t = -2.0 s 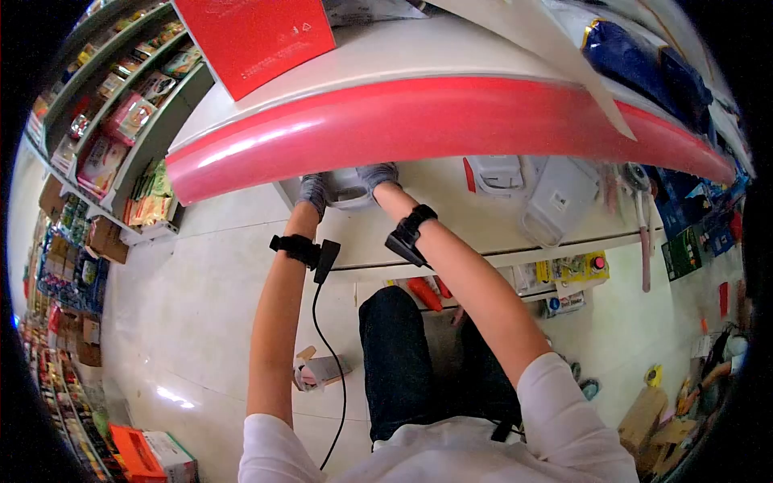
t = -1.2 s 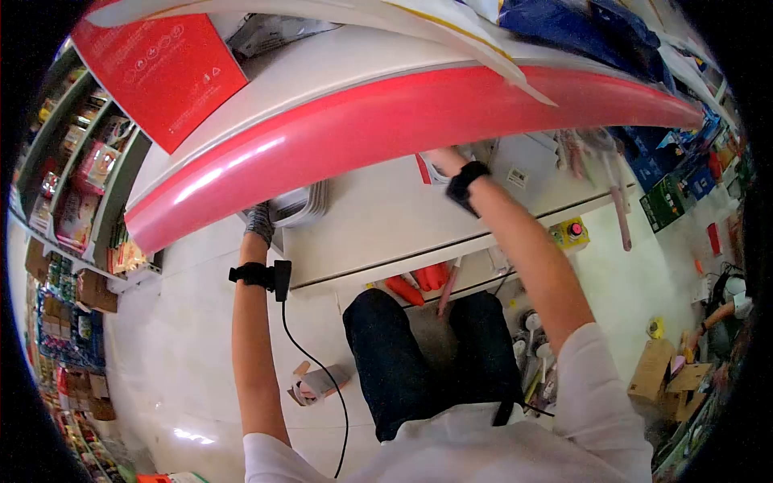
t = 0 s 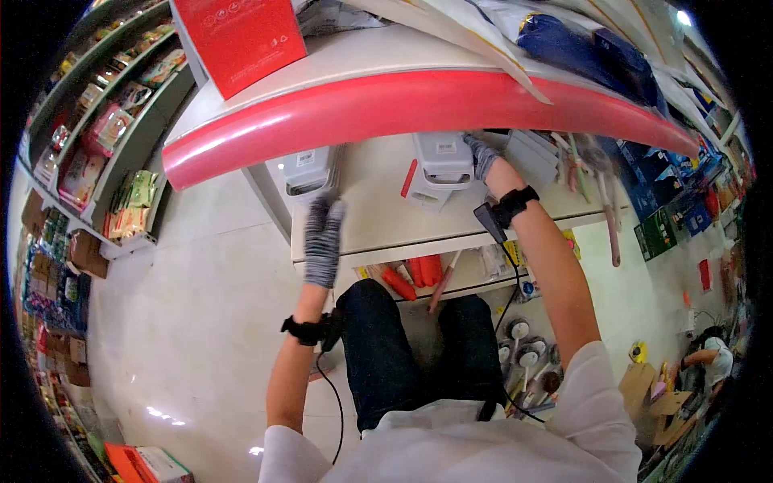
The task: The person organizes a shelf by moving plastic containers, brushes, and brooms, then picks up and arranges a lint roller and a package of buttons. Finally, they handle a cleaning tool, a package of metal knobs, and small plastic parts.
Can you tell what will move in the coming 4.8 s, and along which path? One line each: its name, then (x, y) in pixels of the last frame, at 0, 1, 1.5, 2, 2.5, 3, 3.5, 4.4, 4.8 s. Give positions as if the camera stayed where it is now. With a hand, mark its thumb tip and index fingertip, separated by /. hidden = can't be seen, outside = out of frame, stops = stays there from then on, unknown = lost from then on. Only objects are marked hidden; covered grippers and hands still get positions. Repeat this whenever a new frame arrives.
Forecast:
gray dustpan with red brush: (442, 163) (381, 229) (309, 190) (311, 185) (312, 191) (304, 182) (304, 171) stops
three nested gray dustpans with brushes: (531, 159) (531, 159) (531, 159) (531, 159) (531, 159) (531, 159) (531, 159) (524, 176) (524, 174)
left hand: (338, 206)/(335, 194) (360, 227)/(366, 218) (287, 170)/(286, 169) (273, 167)/(264, 155) (275, 162)/(278, 159) (275, 160)/(278, 162) (443, 177)/(439, 164) (519, 157)/(493, 149) (505, 146)/(499, 150)
right hand: (454, 129)/(440, 137) (396, 201)/(403, 202) (337, 175)/(356, 154) unknown

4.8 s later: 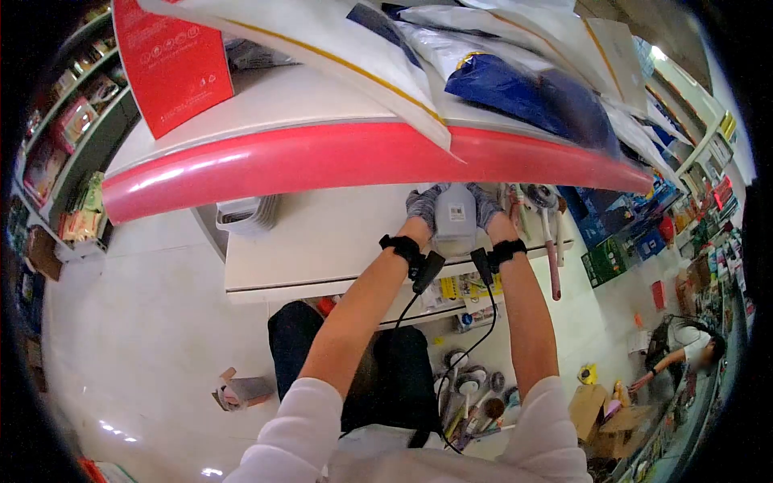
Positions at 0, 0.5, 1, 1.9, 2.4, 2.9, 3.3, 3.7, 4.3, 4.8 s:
three nested gray dustpans with brushes: (455, 215) (393, 245) (320, 342) (294, 397) (300, 381) (305, 379) (296, 385) (272, 347) (228, 193) (232, 195)
left hand: (442, 184)/(437, 187) (400, 244)/(379, 227) (316, 349)/(306, 321) (301, 412)/(278, 383) (304, 404)/(281, 373) (310, 406)/(278, 371) (299, 404)/(280, 379) (267, 369)/(255, 335) (196, 162)/(208, 156) (197, 151)/(211, 151)
right hand: (472, 181)/(462, 183) (429, 216)/(410, 214) (355, 324)/(350, 303) (306, 407)/(298, 380) (312, 404)/(303, 360) (313, 404)/(313, 352) (314, 400)/(304, 371) (291, 367)/(294, 320) (254, 139)/(253, 149) (270, 129)/(263, 143)

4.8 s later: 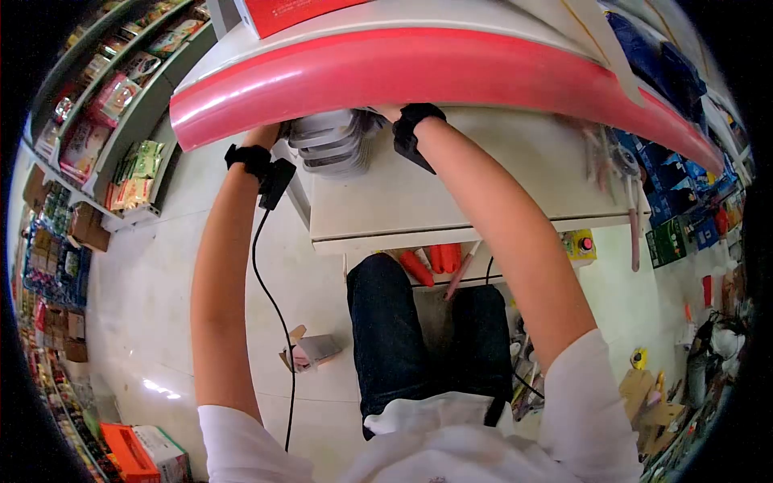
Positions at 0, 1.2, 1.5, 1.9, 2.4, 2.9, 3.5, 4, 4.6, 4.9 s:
three nested gray dustpans with brushes: (324, 133) (321, 133) (323, 131) (332, 116) stops
right hand: (372, 61)/(359, 78) (358, 95)/(343, 104) (359, 95)/(343, 105) (421, 86)/(399, 103) (564, 299)/(563, 289) (506, 379)/(513, 377) (504, 381)/(508, 377) (483, 405)/(486, 403) (483, 408)/(482, 408) (485, 377)/(487, 378)

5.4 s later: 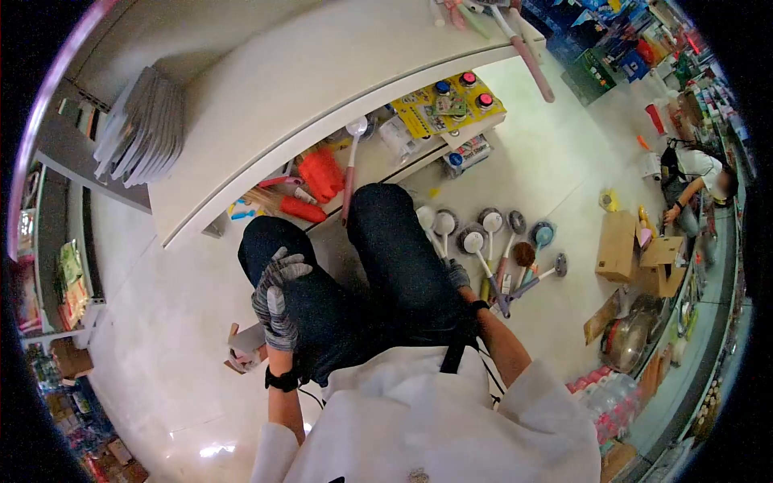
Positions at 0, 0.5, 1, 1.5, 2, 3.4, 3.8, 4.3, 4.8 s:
yellow-green handled scourer brush: hidden (477, 219) (417, 236) (245, 150) (224, 116) (202, 134) (200, 138) (195, 132) (195, 132)
purple handled scourer brush: hidden hidden (379, 182) (255, 181) (236, 148) (237, 109) stops
purple handled scourer brush: hidden (500, 199) (425, 184) (277, 126) (250, 103) (298, 74) stops
purple handled scourer brush: (489, 274) (489, 274) (489, 274) (489, 274) (489, 274) (489, 274) (489, 274) (486, 270) (488, 253)
left hand: (274, 285)/(299, 262) (408, 246)/(411, 229) (409, 206)/(414, 193) (219, 88)/(241, 94) (209, 92)/(215, 94) (221, 111)/(203, 100) (216, 140)/(200, 119) (215, 181)/(213, 154) (218, 183)/(212, 157)
right hand: (442, 265)/(446, 256) (471, 229)/(478, 213) (410, 219)/(414, 196) (242, 120)/(247, 124) (221, 93)/(224, 101) (287, 65)/(297, 51) (469, 111)/(471, 97) (488, 281)/(497, 279) (484, 263)/(492, 260)

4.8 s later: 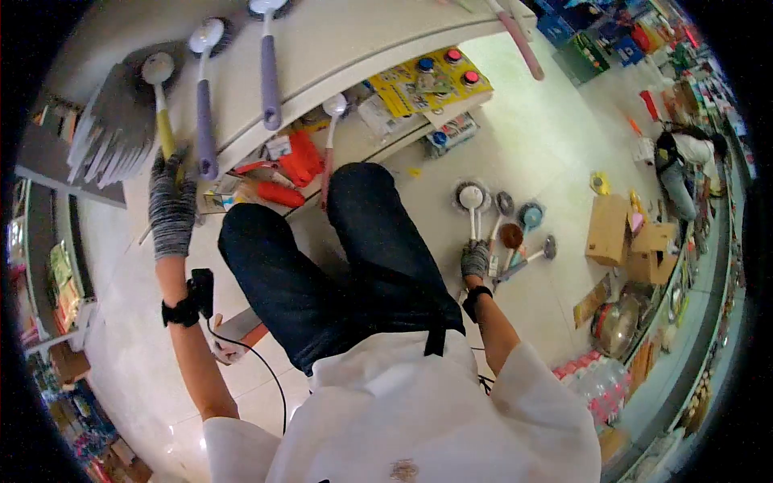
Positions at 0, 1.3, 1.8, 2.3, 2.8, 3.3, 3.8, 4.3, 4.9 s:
purple handled scourer brush: (473, 235) (257, 40) (250, 50) stops
purple handled scourer brush: (527, 261) hidden hidden (529, 260) (534, 219) (276, 18) (283, 22) (303, 13) (307, 26)
left hand: (186, 176)/(180, 150) (275, 101)/(243, 60) (249, 100)/(237, 56) (282, 153)/(252, 114) (275, 181)/(245, 151) (283, 102)/(258, 49) (292, 110)/(261, 49) (287, 105)/(263, 49) (286, 97)/(260, 45)
right hand: (470, 245)/(478, 243) (253, 62)/(256, 16) (331, 60)/(334, 26) (518, 266)/(522, 273) (508, 242)/(525, 233) (283, 50)/(299, 24) (283, 44)/(302, 18) (293, 22)/(302, 20) (370, 9)/(380, 5)

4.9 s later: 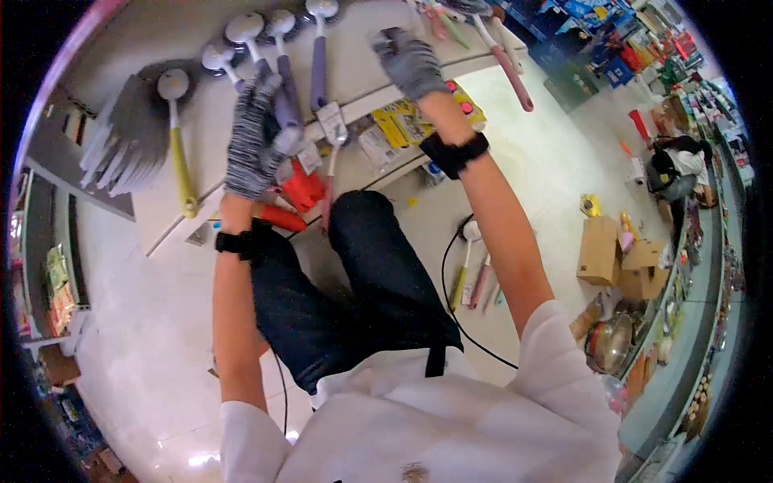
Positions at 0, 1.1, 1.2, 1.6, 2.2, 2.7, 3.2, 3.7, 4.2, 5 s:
yellow-green handled scourer brush: (463, 268) (497, 261) (506, 269) (482, 259) (497, 276) (525, 273) (530, 276) (541, 270) (541, 268) (233, 87)
pink handled scourer brush: (481, 280) (481, 280) (481, 280) (486, 266) (485, 271) (519, 266) (524, 277) (533, 270) (525, 267) (206, 78)
teal handled scourer brush: (522, 255) (522, 255) (522, 255) (522, 255) (522, 255) (528, 254) (529, 263) (536, 262) (522, 270) (195, 91)
pink handled scourer brush: (330, 184) (330, 184) (330, 184) (330, 184) (330, 184) (330, 184) (330, 184) (332, 168) (353, 217) (184, 134)
left hand: (302, 129)/(279, 78) (355, 240)/(345, 240) (354, 241)/(344, 241) (342, 252)/(333, 252) (357, 254)/(348, 252) (353, 265)/(344, 260) (325, 212)/(314, 200) (334, 180)/(330, 176) (356, 206)/(347, 212) (186, 108)/(179, 121)
right hand: (376, 47)/(385, 43) (481, 274)/(487, 279) (488, 279)/(494, 285) (473, 277)/(480, 280) (481, 279)/(480, 280) (510, 280)/(516, 277) (516, 277)/(518, 278) (523, 280)/(523, 276) (512, 278)/(519, 275) (214, 101)/(231, 74)

